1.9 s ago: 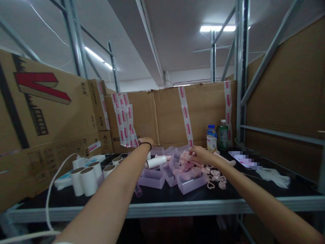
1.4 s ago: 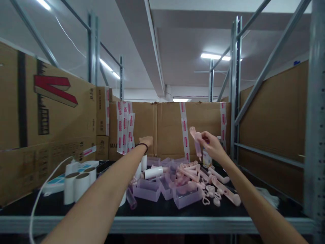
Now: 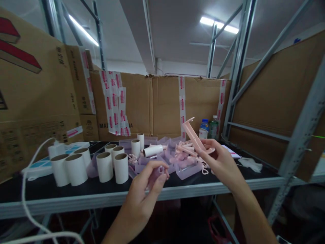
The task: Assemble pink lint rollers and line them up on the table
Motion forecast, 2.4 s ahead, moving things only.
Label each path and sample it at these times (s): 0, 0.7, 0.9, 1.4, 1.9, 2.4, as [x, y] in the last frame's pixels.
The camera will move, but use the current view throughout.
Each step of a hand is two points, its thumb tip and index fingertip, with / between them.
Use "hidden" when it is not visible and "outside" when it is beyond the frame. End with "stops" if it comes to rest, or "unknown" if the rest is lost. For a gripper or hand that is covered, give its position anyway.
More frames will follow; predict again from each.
pink lint roller frame: [195, 139] [191, 146] stops
translucent purple handle tube: [158, 174] [168, 167] [169, 171] [175, 189] [159, 176] hidden
pink heart-loop end cap: hidden [190, 160] [186, 170] [184, 183] [258, 150] hidden
left hand: [164, 175]/[169, 172] [162, 171]/[157, 169] [168, 177]/[170, 169] [185, 191]/[181, 196] [165, 178]/[163, 177] [187, 147]/[188, 145]
right hand: [196, 150]/[197, 145] [199, 146]/[179, 152] [182, 159]/[178, 172] [187, 164]/[182, 183] [259, 140]/[257, 154] [229, 156]/[233, 163]

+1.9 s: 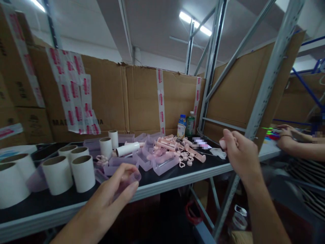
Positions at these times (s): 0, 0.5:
left hand: [136, 182]/[134, 180] [163, 145]/[164, 142]
right hand: [224, 135]/[222, 147] [202, 150]/[206, 156]

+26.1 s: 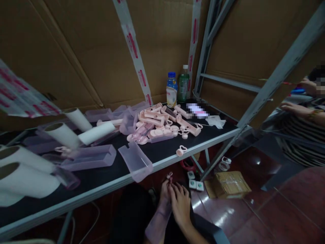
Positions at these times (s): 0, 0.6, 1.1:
translucent purple roller cover: [158, 224] outside [170, 235]
pink heart-loop end cap: [170, 177] [164, 176] [156, 234]
left hand: [171, 182]/[170, 178] [162, 171]/[163, 171] [160, 226]/[157, 232]
right hand: [170, 188]/[169, 183] outside/[129, 234] [179, 220]/[175, 213]

